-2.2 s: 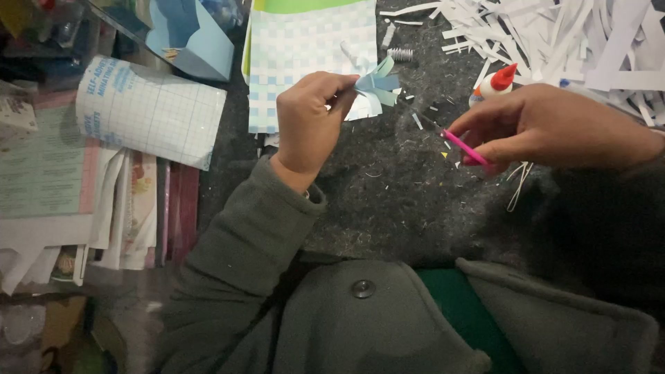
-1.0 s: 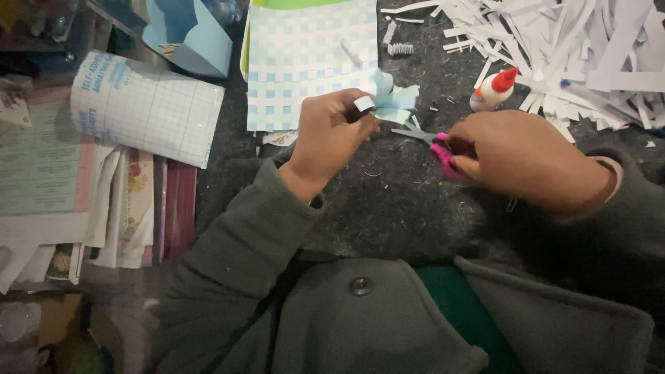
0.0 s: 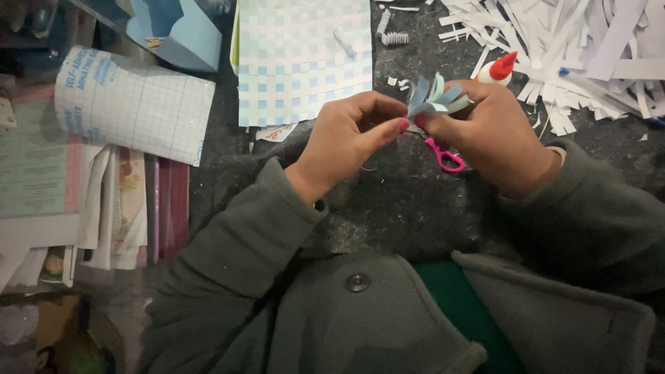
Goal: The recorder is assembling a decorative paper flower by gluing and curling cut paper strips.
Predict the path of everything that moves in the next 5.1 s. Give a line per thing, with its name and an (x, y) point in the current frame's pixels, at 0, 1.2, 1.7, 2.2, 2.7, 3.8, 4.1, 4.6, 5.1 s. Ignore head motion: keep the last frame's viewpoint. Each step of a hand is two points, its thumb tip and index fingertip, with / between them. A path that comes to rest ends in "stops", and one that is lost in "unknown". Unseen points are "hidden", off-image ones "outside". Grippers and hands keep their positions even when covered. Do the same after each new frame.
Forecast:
fan of blue and pale paper strips: (424, 98) (400, 99) (402, 102) (404, 108) (403, 108) (400, 95) (394, 89) (389, 90) (383, 84)
small bunch of green and blue paper strips: (448, 101) (437, 99) (441, 98) (444, 99) (444, 100) (446, 89) (438, 91) (431, 107) (427, 114)
left hand: (399, 126)/(407, 113) (398, 124)/(409, 125) (404, 135)/(417, 113) (406, 135)/(416, 131) (405, 134)/(415, 135) (396, 115)/(415, 132) (387, 108)/(405, 119) (377, 104)/(395, 118) (380, 107)/(392, 114)
right hand: (423, 123)/(432, 126) (427, 125)/(419, 118) (422, 121)/(420, 122) (427, 120)/(425, 128) (427, 119)/(419, 126) (445, 88)/(438, 68) (440, 95)/(439, 70) (431, 121)/(426, 89) (426, 125)/(425, 94)

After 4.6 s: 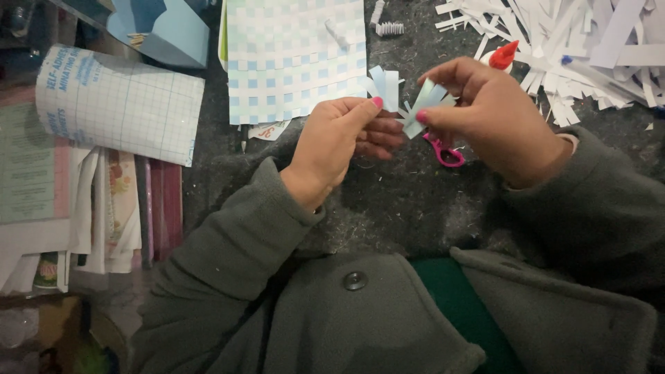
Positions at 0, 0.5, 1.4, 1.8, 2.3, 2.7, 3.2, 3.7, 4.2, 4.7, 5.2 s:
white glue bottle with red nozzle: (498, 60) (498, 60) (498, 60) (498, 60) (478, 58) (449, 100) (433, 110) (433, 110) (431, 111) (497, 48) (439, 112)
small bunch of green and blue paper strips: (426, 106) (423, 113) (426, 127) (416, 144) stops
right hand: (427, 120)/(421, 87) (421, 124)/(420, 92) (416, 143)/(425, 99) (475, 103)/(509, 68) (469, 81)/(479, 40) (442, 129)/(453, 75) (427, 140)/(439, 92) (426, 137)/(440, 92) (421, 140)/(434, 97) (480, 65)/(500, 29) (429, 141)/(436, 93)

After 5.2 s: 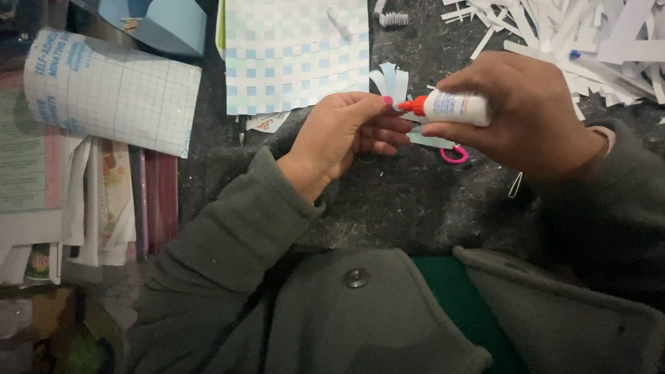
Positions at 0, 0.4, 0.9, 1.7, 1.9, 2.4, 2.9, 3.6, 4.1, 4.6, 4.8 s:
white glue bottle with red nozzle: (450, 107) (443, 115) (446, 112) (446, 108) (465, 96) (479, 35) (476, 59) stops
fan of blue and pale paper strips: (390, 83) (389, 82) (390, 83) (391, 83) (390, 79) (383, 69) (385, 74) (385, 82) (395, 87) (402, 90) (402, 89)
small bunch of green and blue paper strips: (430, 139) (430, 139) (430, 139) (430, 139) (430, 139) (430, 139) (430, 139) (424, 132) (422, 126) (425, 110) (424, 108)
left hand: (379, 98)/(396, 111) (383, 99)/(397, 111) (384, 105)/(398, 114) (384, 103)/(399, 112) (381, 102)/(397, 110) (376, 94)/(391, 98) (378, 98)/(391, 103) (377, 102)/(389, 110) (385, 112)/(396, 116) (390, 115)/(402, 116) (391, 115)/(405, 114)
right hand: (437, 137)/(446, 88) (432, 143)/(441, 97) (432, 139)/(442, 91) (433, 136)/(442, 90) (448, 125)/(459, 78) (475, 55)/(480, 25) (462, 75)/(473, 37) (436, 146)/(450, 124) (437, 142)/(439, 133) (442, 117)/(445, 117) (441, 112)/(444, 111)

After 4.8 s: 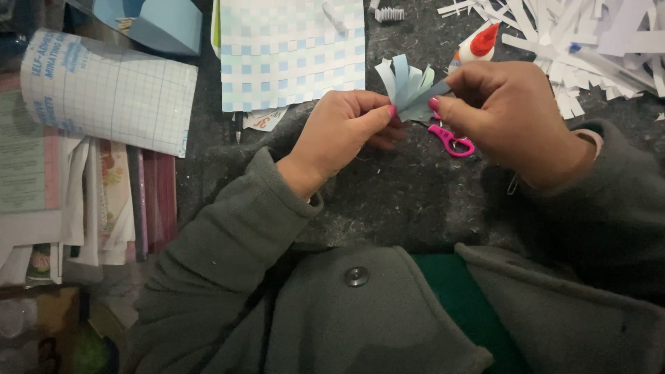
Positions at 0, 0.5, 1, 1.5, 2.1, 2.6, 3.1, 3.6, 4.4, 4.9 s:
pink-handled scissors: (439, 130) (439, 130) (439, 130) (439, 130) (439, 130) (439, 130) (439, 130) (432, 125) (451, 152) (452, 138)
fan of blue and pale paper strips: (400, 83) (399, 83) (398, 84) (399, 86) (408, 99) (407, 100) (399, 84) (379, 80) (363, 85) (366, 82)
small bunch of green and blue paper strips: (422, 104) (422, 102) (422, 101) (425, 102) (437, 101) (436, 117) (428, 103) (392, 100) (370, 111) (374, 103)
left hand: (389, 110)/(403, 109) (394, 113)/(404, 113) (396, 116)/(403, 115) (394, 117)/(400, 119) (399, 126)/(404, 124) (403, 131)/(404, 135) (389, 111)/(394, 114) (362, 104)/(363, 109) (349, 113)/(347, 113) (348, 106)/(345, 111)
right hand: (440, 107)/(442, 106) (438, 102)/(440, 102) (439, 101)/(442, 104) (437, 103)/(441, 107) (431, 121)/(419, 99) (441, 102)/(430, 100) (472, 81)/(474, 74) (454, 148)/(451, 119) (479, 179)/(469, 144) (488, 166)/(459, 146)

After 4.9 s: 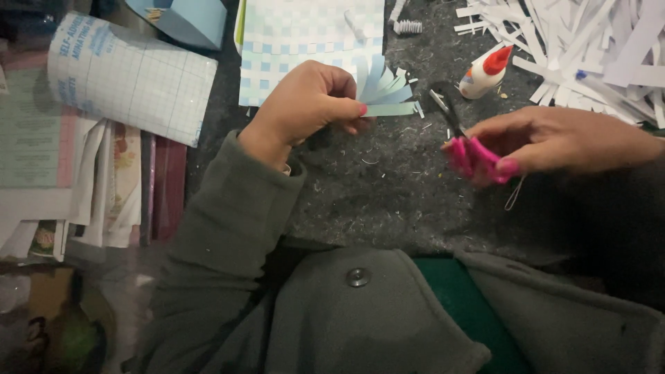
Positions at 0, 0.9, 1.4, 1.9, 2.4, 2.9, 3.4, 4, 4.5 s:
pink-handled scissors: (462, 143) (426, 163) (433, 157) (448, 147) (427, 157) (427, 155) (428, 154) (458, 154) (437, 155)
fan of blue and pale paper strips: (381, 84) (406, 103) (398, 88) (366, 78) (380, 98) (382, 103) (384, 103) stops
small bunch of green and blue paper strips: (393, 103) (430, 126) (416, 109) (376, 106) (385, 128) (386, 131) (386, 129) (385, 131) (390, 133)
left hand: (362, 107)/(358, 111) (393, 132)/(407, 121) (381, 115)/(386, 113) (341, 100)/(341, 99) (358, 118)/(358, 117) (360, 122)/(360, 121) stops
right hand: (495, 173)/(466, 153) (457, 165)/(416, 165) (461, 177)/(417, 161) (469, 175)/(446, 140) (455, 184)/(429, 156) (453, 181)/(431, 154) (452, 174)/(434, 155) (481, 181)/(466, 155) (459, 179)/(444, 159)

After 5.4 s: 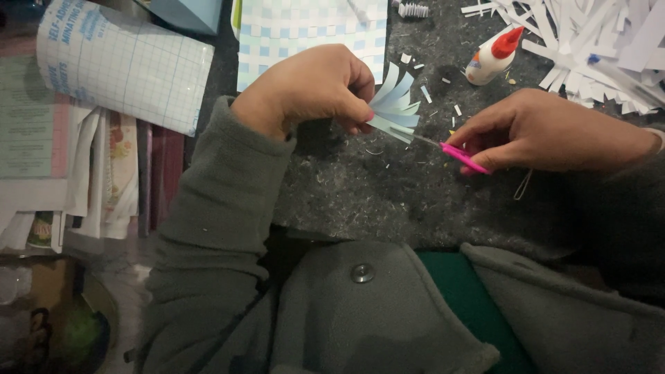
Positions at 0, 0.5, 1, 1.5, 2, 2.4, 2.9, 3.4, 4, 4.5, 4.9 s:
pink-handled scissors: (447, 149) (452, 148) (468, 148) (461, 152) (461, 153) (457, 152) (457, 151) (475, 151) (474, 149) (462, 152) (457, 153)
fan of blue and pale paper strips: (393, 98) (394, 98) (394, 102) (396, 107) (397, 110) (396, 110) (396, 116) stops
small bunch of green and blue paper strips: (395, 125) (395, 124) (395, 130) (398, 136) (398, 138) (398, 139) (397, 144) stops
left hand: (367, 115)/(368, 115) (367, 114)/(367, 113) (366, 118)/(364, 119) (369, 123)/(369, 124) (368, 126)/(369, 126) (369, 127)/(371, 127) (369, 131)/(371, 130) (368, 132)/(370, 131) (367, 131)/(369, 130) (372, 132)/(372, 132) (372, 132)/(372, 130)
right hand: (470, 167)/(455, 150) (476, 168)/(460, 148) (497, 172)/(479, 146) (488, 172)/(468, 151) (488, 172)/(469, 152) (489, 171)/(469, 155) (484, 167)/(468, 154) (507, 175)/(485, 148) (507, 172)/(485, 145) (492, 174)/(468, 150) (485, 177)/(462, 152)

